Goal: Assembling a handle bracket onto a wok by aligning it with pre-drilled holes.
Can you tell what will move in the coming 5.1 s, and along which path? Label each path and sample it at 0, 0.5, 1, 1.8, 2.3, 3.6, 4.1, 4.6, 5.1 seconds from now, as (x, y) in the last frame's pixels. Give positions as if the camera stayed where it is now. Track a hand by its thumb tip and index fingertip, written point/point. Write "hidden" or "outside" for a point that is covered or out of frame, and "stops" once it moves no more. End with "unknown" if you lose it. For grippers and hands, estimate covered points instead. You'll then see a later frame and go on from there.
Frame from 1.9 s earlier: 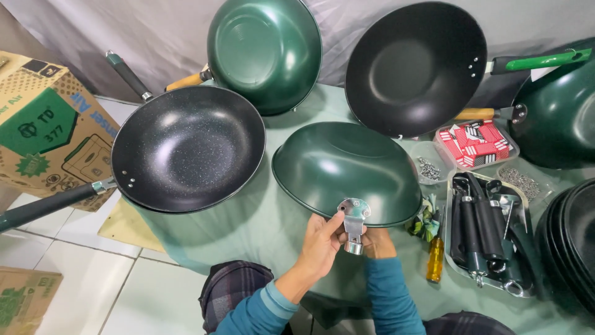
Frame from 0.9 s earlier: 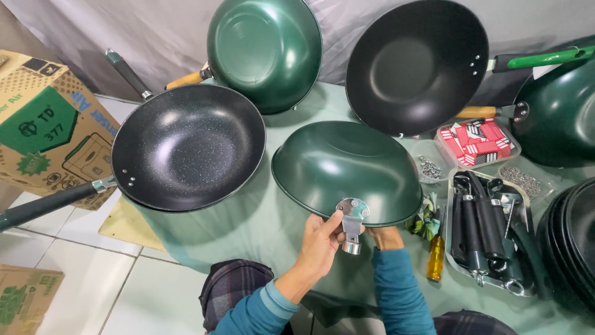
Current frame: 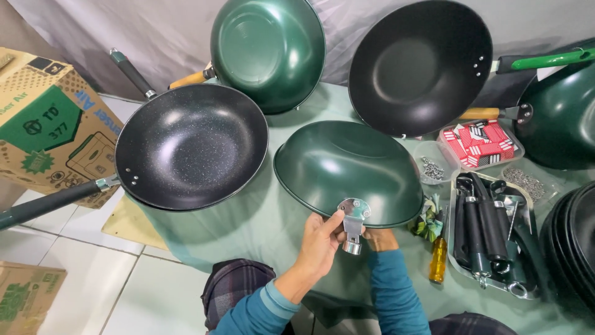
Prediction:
left hand: (344, 210)/(352, 222) (342, 211)/(329, 222) (343, 212)/(350, 223) (337, 209)/(333, 209) (341, 210)/(338, 209) stops
right hand: (395, 255)/(383, 261) (362, 195)/(352, 201) (366, 209)/(362, 200) (413, 203)/(418, 192) (357, 207)/(339, 198) (353, 208)/(347, 207) (353, 208)/(349, 205) (354, 210)/(349, 209) (354, 211)/(351, 204)

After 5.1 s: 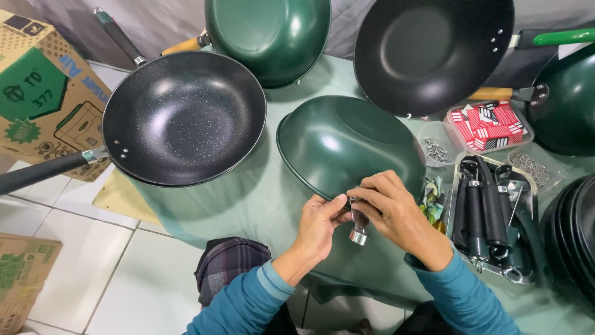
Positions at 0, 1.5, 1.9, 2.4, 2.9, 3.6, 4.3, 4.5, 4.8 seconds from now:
green wok with black speckled interior: (351, 149) (350, 149) (350, 149) (351, 149) (350, 149) (349, 155) (363, 164) (364, 168) (365, 170)
chrome handle bracket: (359, 219) (360, 213) (360, 213) (360, 213) (360, 213) (357, 207) (367, 214) (363, 218) (352, 207)
left hand: (343, 198)/(340, 196) (343, 197)/(340, 195) (344, 198)/(341, 196) (344, 198)/(341, 196) (344, 198)/(341, 197) (339, 194)/(336, 193) (336, 222)/(353, 179) (336, 206)/(377, 186) (324, 193)/(362, 185)
right hand: (353, 201)/(351, 194) (384, 194)/(357, 198) (385, 195)/(361, 203) (382, 195)/(358, 200) (383, 195)/(357, 200) (404, 210)/(391, 166) (427, 214)/(407, 164) (428, 212)/(407, 169) (448, 196)/(445, 162)

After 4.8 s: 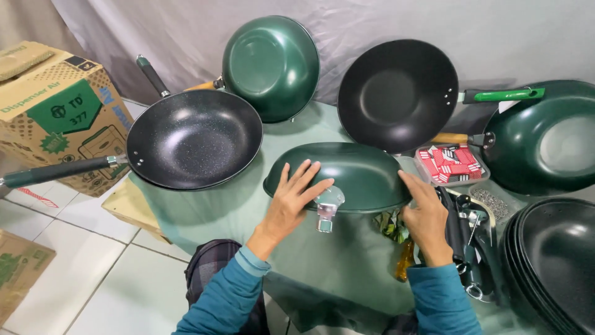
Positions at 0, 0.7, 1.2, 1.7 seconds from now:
green wok with black speckled interior: (338, 176) (346, 185) (347, 196) (341, 193)
chrome handle bracket: (327, 207) (273, 152) (285, 148) (276, 154)
left hand: (305, 193)/(332, 181) (287, 168)/(283, 178) (300, 163)/(295, 162) (290, 168)/(283, 167)
right hand: (408, 204)/(401, 173) (400, 209)/(403, 214) (412, 216)/(416, 211) (415, 228)/(414, 227)

